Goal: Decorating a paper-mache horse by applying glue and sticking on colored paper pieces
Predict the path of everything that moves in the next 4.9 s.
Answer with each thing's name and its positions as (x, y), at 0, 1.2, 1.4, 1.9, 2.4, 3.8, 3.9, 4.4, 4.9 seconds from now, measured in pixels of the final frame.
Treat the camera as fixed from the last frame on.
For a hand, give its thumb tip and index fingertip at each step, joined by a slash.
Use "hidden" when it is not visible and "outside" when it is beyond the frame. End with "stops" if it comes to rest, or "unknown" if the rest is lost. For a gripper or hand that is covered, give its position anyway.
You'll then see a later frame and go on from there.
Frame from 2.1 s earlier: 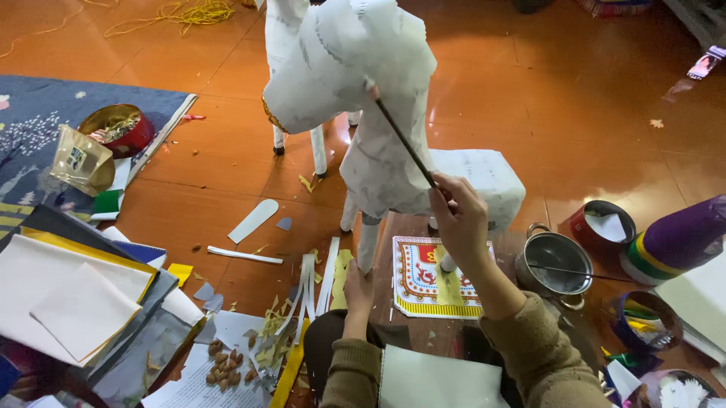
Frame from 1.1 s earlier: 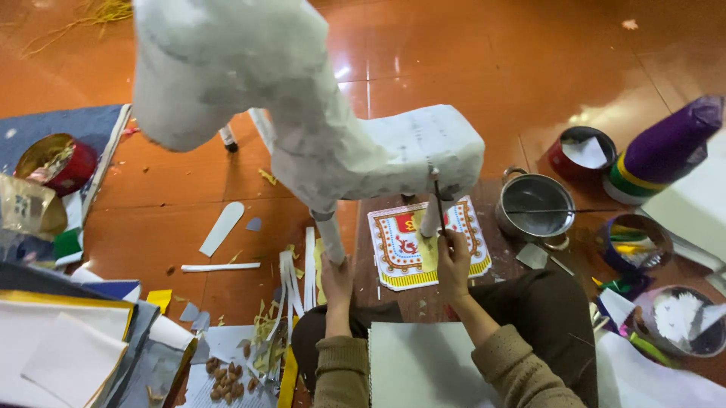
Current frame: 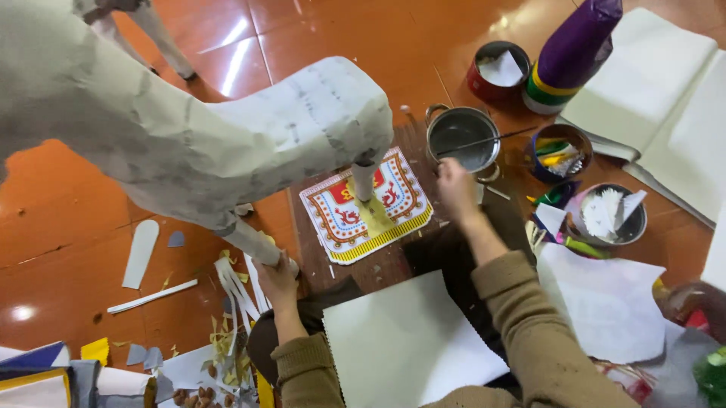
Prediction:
thin dark glue brush: hidden hidden (436, 161) (260, 210) (372, 170) (459, 160) (456, 156) (132, 130) (457, 152)
left hand: (291, 248)/(266, 255) (280, 250)/(265, 259) (278, 248)/(272, 260) (280, 251)/(267, 253) (281, 249)/(264, 253) (282, 253)/(265, 258) (280, 253)/(262, 258) (273, 258)/(264, 259) (263, 282)/(244, 267)
right hand: (443, 167)/(440, 163) (471, 174)/(474, 176) (456, 187)/(455, 176) (287, 234)/(274, 228) (378, 180)/(373, 172) (474, 171)/(475, 169) (470, 167)/(467, 163) (216, 182)/(182, 172) (479, 171)/(476, 164)

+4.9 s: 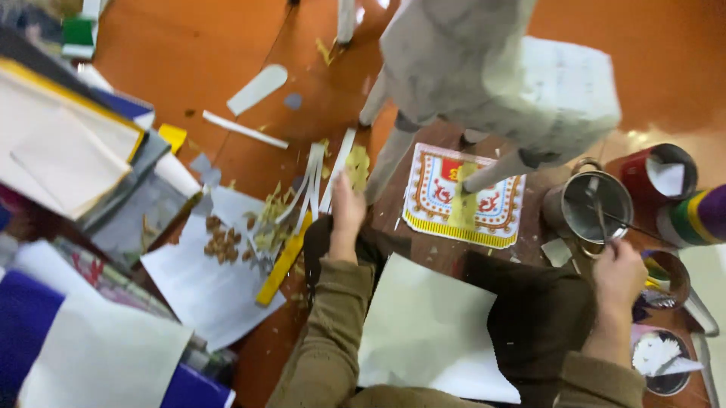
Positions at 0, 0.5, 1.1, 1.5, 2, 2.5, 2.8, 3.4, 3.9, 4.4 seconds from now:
thin dark glue brush: (599, 218) (579, 233) stops
long white paper strip: (312, 179) (308, 176) (325, 186) (308, 178) (304, 175) (309, 173) (309, 160) (335, 230) (357, 263) (378, 274)
left hand: (353, 192)/(348, 168) (332, 153)/(336, 150) (343, 135)/(343, 137) (352, 139)/(343, 143) (339, 137)/(337, 138) (351, 133)/(347, 136) (331, 125)/(316, 115) (337, 207)/(336, 207) (388, 273)/(384, 272) (218, 167)/(216, 144)
right hand: (610, 247)/(609, 240) (555, 251)/(557, 244) (553, 251)/(551, 251) (553, 250)/(551, 248) (553, 251)/(551, 249) (559, 250)/(557, 248) (556, 249)/(557, 242) outside (413, 304)/(423, 306) (402, 280)/(414, 289)

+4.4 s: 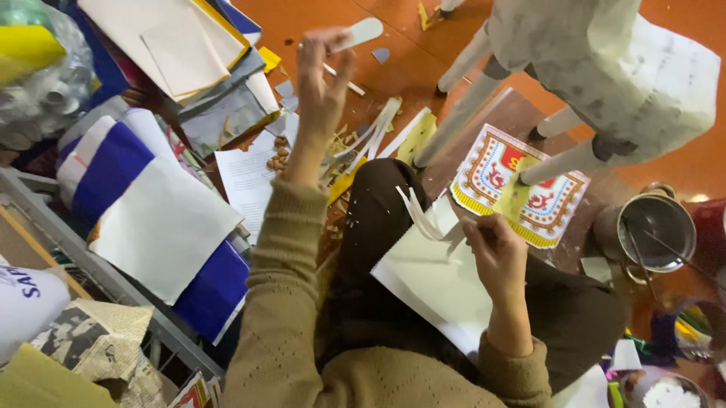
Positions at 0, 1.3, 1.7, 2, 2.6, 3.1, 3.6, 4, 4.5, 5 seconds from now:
long white paper strip: (437, 221) (440, 241) (481, 222) (533, 110) outside outside outside outside outside outside
left hand: (352, 52)/(351, 38) (313, 221)/(310, 228) (337, 209)/(337, 210) (378, 104)/(375, 80) outside outside outside outside (443, 137)/(440, 128) (427, 164)/(429, 160)
right hand: (466, 224)/(474, 236) (482, 228)/(491, 226) (506, 196)/(508, 187) (580, 49)/(596, 39) outside outside outside outside (619, 261)/(616, 263) (615, 363)/(616, 360)

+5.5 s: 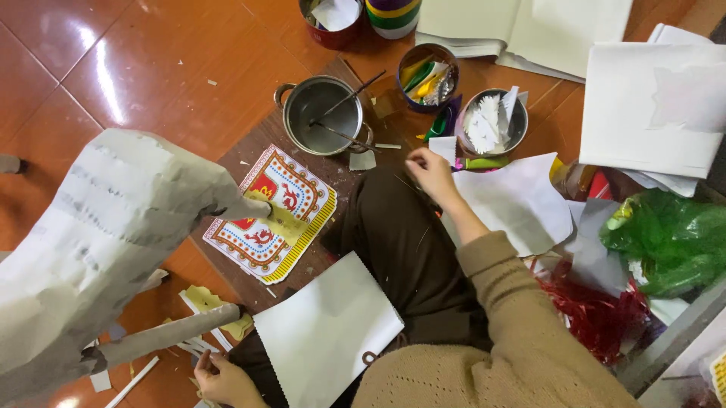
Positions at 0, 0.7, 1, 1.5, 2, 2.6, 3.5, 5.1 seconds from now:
left hand: (211, 356)/(208, 353) (214, 357)/(212, 354) (211, 358)/(212, 355) (212, 357)/(208, 356) (211, 359)/(211, 356) (196, 399)/(203, 400) outside outside
right hand: (407, 163)/(406, 157) (332, 143)/(323, 166) (332, 150)/(325, 167) (314, 183)/(314, 150) (321, 189)/(318, 154) (322, 193)/(321, 189) (316, 205)/(317, 203) (303, 238)/(301, 236)

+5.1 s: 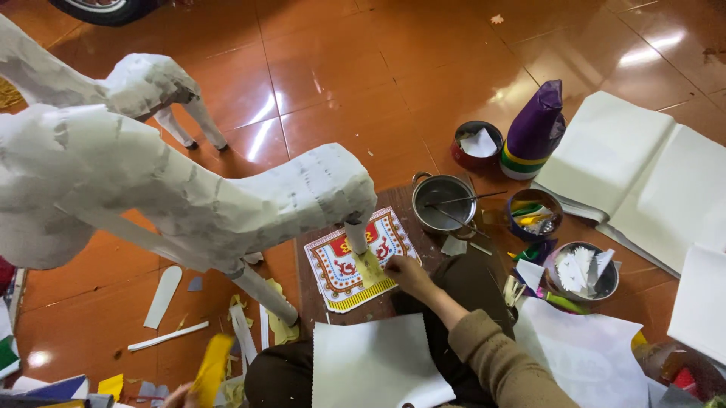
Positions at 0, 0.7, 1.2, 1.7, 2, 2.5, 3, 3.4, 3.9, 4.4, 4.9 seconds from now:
gold paper strip: (210, 368) (354, 260) (352, 267) (357, 251) (358, 251) (358, 259) (380, 250) (348, 271) (364, 288) (367, 288) (342, 293)
left hand: (207, 385)/(207, 365) (337, 269)/(342, 267) (363, 276)/(341, 249) (353, 268)/(355, 260) (359, 270)/(358, 262) (132, 331)/(133, 317) unknown
right hand: (385, 271)/(385, 269) (377, 248)/(379, 234) (359, 262)/(361, 255) (359, 265)/(362, 257) (354, 263)/(363, 255) (400, 246)/(407, 237) (387, 253)/(392, 246) (353, 279)/(358, 264) (356, 264)/(365, 234) (370, 237)/(372, 238) (453, 227)/(452, 217)

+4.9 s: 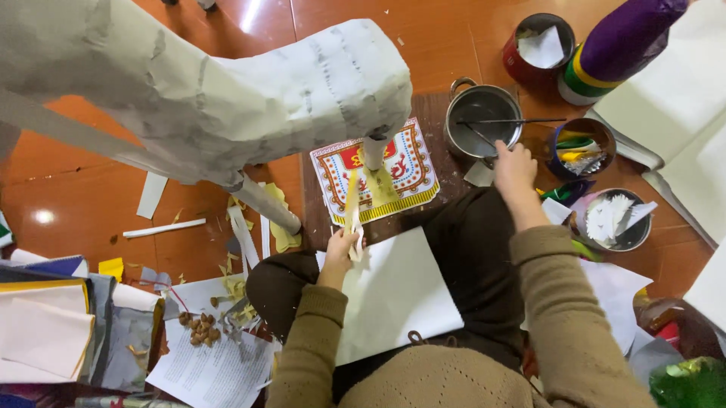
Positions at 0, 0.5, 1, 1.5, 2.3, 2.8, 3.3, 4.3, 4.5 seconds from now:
thin dark glue brush: (488, 142) (457, 165) (355, 209) (337, 195) (349, 212) (353, 226) (376, 252) (456, 179) (388, 200)
gold paper strip: (353, 212) (347, 196) (353, 198) (354, 198) (351, 197) (345, 197) stops
left hand: (361, 231)/(354, 224) (371, 222)/(360, 215) (376, 225)/(364, 218) (376, 226)/(368, 220) (375, 228)/(365, 220) (367, 229)/(356, 220) (364, 222)/(356, 217) (350, 208)/(349, 210) (348, 211)/(347, 212)
right hand: (494, 160)/(496, 147) (476, 198)/(475, 184) (396, 222)/(389, 214) (370, 222)/(373, 212) (391, 231)/(377, 216) (401, 245)/(385, 237) (420, 274)/(405, 260) (486, 203)/(478, 191) (440, 225)/(432, 214)

